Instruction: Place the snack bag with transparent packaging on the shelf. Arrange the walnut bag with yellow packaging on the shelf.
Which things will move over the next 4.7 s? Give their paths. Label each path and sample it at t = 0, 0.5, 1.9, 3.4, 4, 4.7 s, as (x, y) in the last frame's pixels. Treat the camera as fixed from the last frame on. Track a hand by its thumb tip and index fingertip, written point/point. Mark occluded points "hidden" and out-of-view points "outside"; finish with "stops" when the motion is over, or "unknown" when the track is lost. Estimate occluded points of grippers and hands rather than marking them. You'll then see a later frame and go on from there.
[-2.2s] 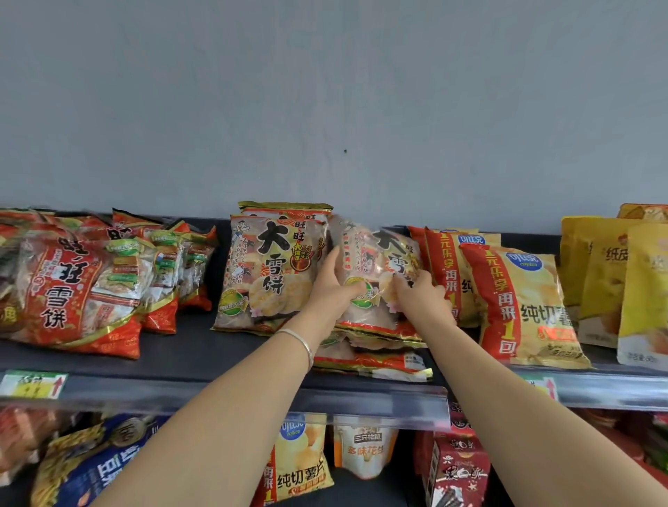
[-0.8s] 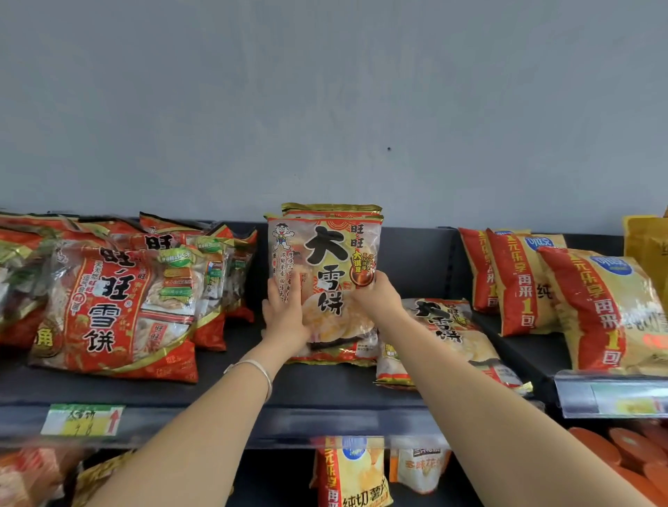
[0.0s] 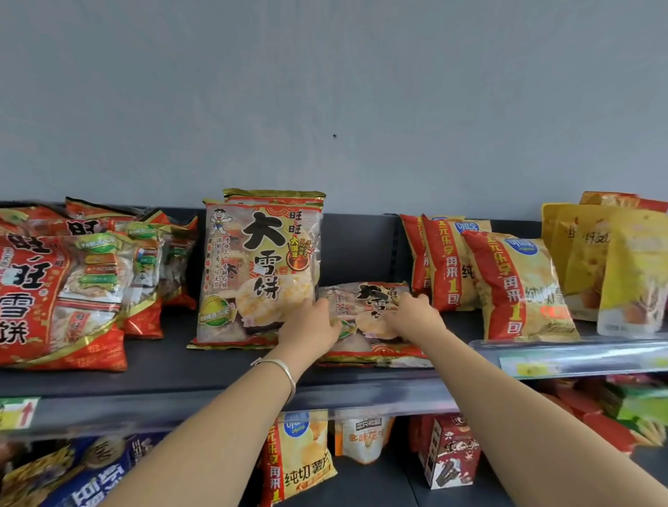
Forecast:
clear rice cracker bag: (367, 324) (372, 320) (271, 297) (261, 277) stops
yellow and red potato chip bag: (520, 286) (520, 286) (520, 286) (506, 291) (504, 290) (502, 284)
left hand: (339, 316)/(327, 306) (346, 328)/(327, 326) (238, 322)/(207, 281) (530, 281)/(475, 253) (501, 235)/(480, 215) (627, 245)/(597, 218)
right hand: (386, 312)/(402, 299) (391, 305)/(414, 293) (307, 299)/(327, 280) (533, 277)/(549, 267) (547, 243)/(546, 232) outside

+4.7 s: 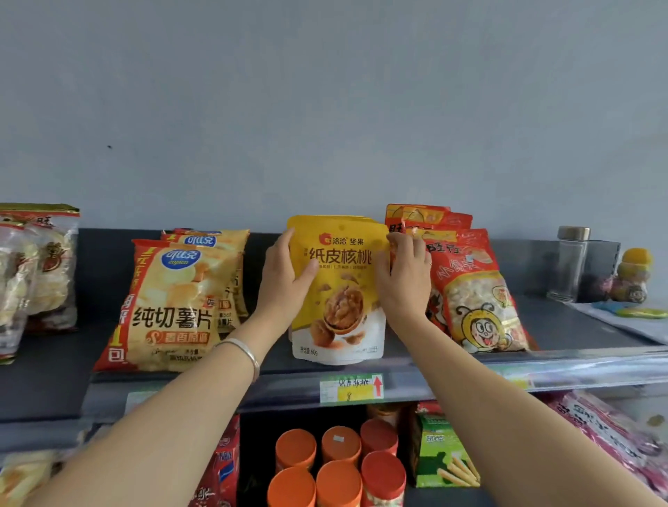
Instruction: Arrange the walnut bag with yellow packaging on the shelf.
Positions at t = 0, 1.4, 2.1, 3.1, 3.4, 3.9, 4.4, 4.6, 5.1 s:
yellow walnut pouch: (344, 254) (344, 254) (344, 266) (357, 260) (356, 268) (362, 268) (344, 217) (341, 216) (367, 264)
left hand: (315, 257)/(295, 228) (348, 216)/(339, 223) (342, 214)/(334, 220) (342, 219)/(334, 211) (342, 220)/(336, 211) (342, 225)/(332, 210) (339, 250)/(317, 216) (338, 253)/(315, 216) (325, 238)/(302, 210)
right hand: (384, 249)/(390, 239) (378, 213)/(373, 200) (351, 220)/(343, 218) (357, 209)/(354, 216) (362, 223)/(358, 224) (364, 214)/(363, 205) (377, 230)/(372, 221) (371, 239)/(366, 242) (363, 235)/(362, 239)

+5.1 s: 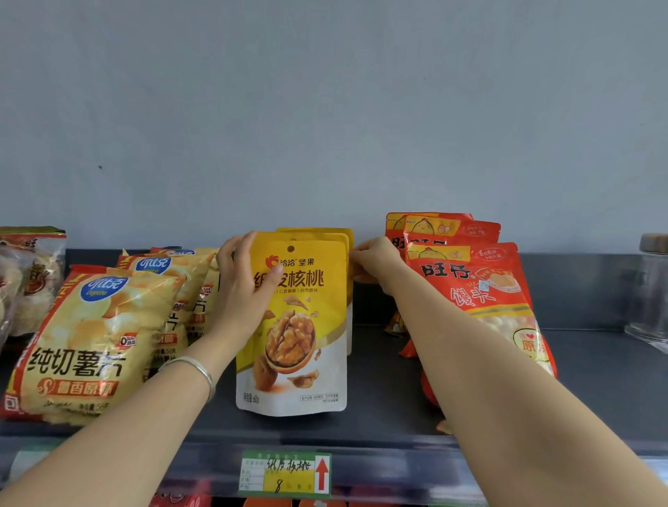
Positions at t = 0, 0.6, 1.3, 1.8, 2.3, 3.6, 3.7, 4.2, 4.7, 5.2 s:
red snack pouch with cartoon bee: (482, 314) (482, 314) (482, 314) (482, 314) (482, 314) (478, 340) (476, 338) (497, 336) (493, 338) (494, 353)
left hand: (278, 261)/(254, 227) (286, 271)/(251, 233) (276, 333)/(246, 293) (260, 343)/(236, 324) (264, 342)/(238, 320) (452, 318)/(403, 297) (454, 313)/(417, 298) (483, 305)/(446, 287) (475, 297)/(437, 287) (448, 332)/(447, 313)
right hand: (348, 253)/(349, 258) (363, 262)/(364, 261) (359, 283)/(342, 310) (306, 325)/(324, 326) (330, 323)/(339, 340) (529, 302)/(540, 303) (522, 303)/(521, 317) (527, 295)/(516, 313) (533, 292)/(525, 309) (524, 311)/(531, 298)

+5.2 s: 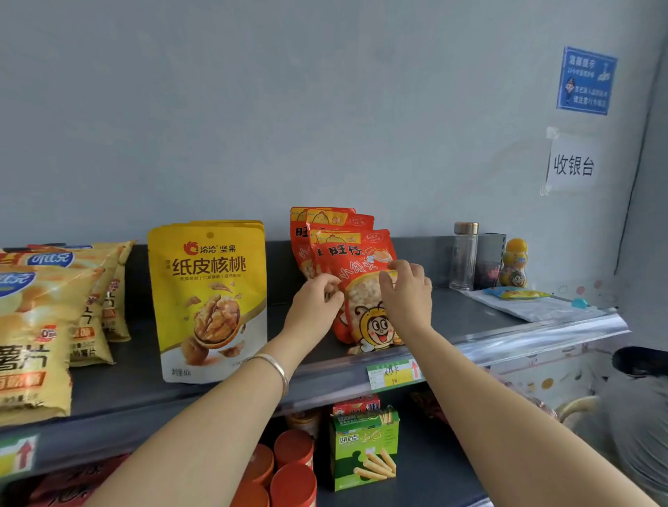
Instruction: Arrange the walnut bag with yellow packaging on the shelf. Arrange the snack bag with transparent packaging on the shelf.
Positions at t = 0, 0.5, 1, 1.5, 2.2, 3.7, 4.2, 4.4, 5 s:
left hand: (340, 289)/(339, 277) (259, 274)/(259, 261) outside outside outside outside unknown
right hand: (385, 270)/(390, 263) (306, 267)/(308, 254) (55, 313)/(70, 302) outside outside outside outside outside outside

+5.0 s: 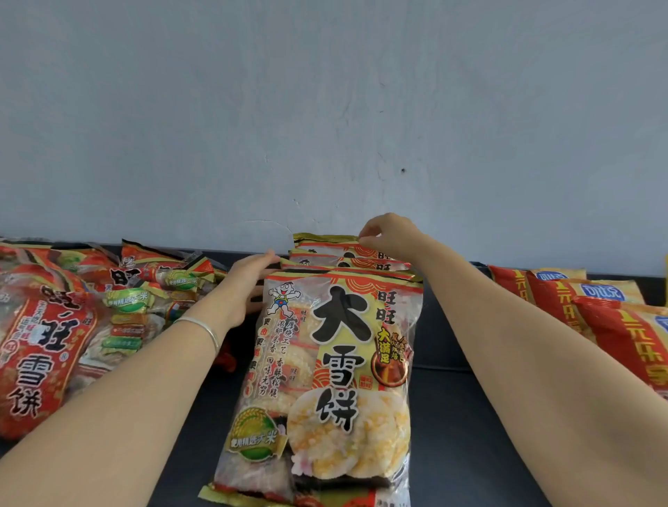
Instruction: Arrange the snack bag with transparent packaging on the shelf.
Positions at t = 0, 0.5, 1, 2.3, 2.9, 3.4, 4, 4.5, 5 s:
clear rice cracker bag: (326, 387) (324, 387) (353, 390) (367, 389) (367, 389) (367, 389) (370, 392) (395, 361) (395, 361)
clear rice cracker bag: (332, 243) (332, 243) (332, 243) (336, 243) (352, 245) (370, 247) stops
left hand: (275, 251)/(285, 259) (288, 305)/(280, 300) (319, 319)/(316, 322) (333, 259)/(314, 236) (352, 261)/(328, 232) (329, 250)/(319, 253) (354, 318)/(324, 311) (320, 316)/(288, 283) (128, 312)/(118, 277)
right hand: (363, 238)/(360, 240) (346, 245)/(362, 260) (374, 296)/(391, 295) (361, 253)/(361, 235) (386, 247)/(379, 247) (376, 245)/(374, 245) (368, 307)/(367, 283) (346, 295)/(337, 256) (166, 304)/(179, 273)

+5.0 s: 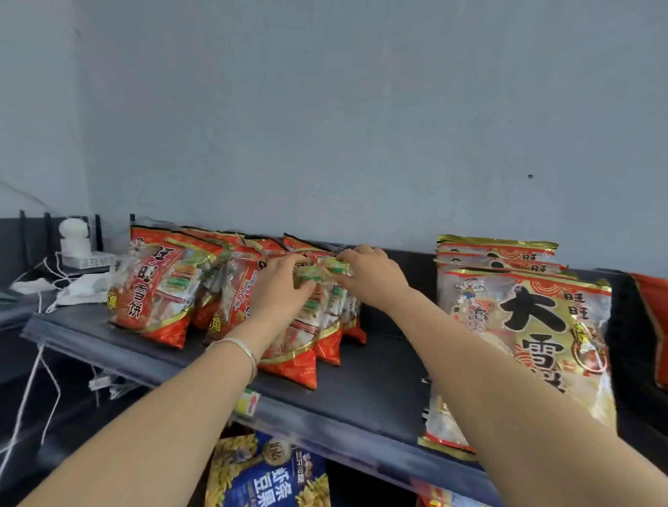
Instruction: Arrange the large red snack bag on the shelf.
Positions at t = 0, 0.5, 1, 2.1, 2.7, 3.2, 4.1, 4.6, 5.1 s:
large red rice cracker bag: (271, 319) (260, 313) (268, 314) (298, 339) (312, 338) (312, 338) (305, 334) stops
large red rice cracker bag: (350, 308) (350, 308) (328, 268) (310, 252) (315, 249) (321, 247) (333, 253) stops
left hand: (313, 277)/(304, 253) (258, 264)/(232, 232) (265, 274)/(232, 240) (264, 236)/(262, 241) (278, 229)/(295, 255) (277, 236)/(292, 256) (273, 278)/(275, 288) (246, 269)/(252, 269) (171, 238)/(174, 228)
right hand: (334, 274)/(339, 254) (254, 260)/(282, 253) (304, 261)/(302, 260) (318, 241)/(321, 244) (338, 247)/(336, 249) (352, 246)/(351, 247) (312, 278)/(330, 265) (276, 256)/(288, 261) (203, 233)/(218, 227)

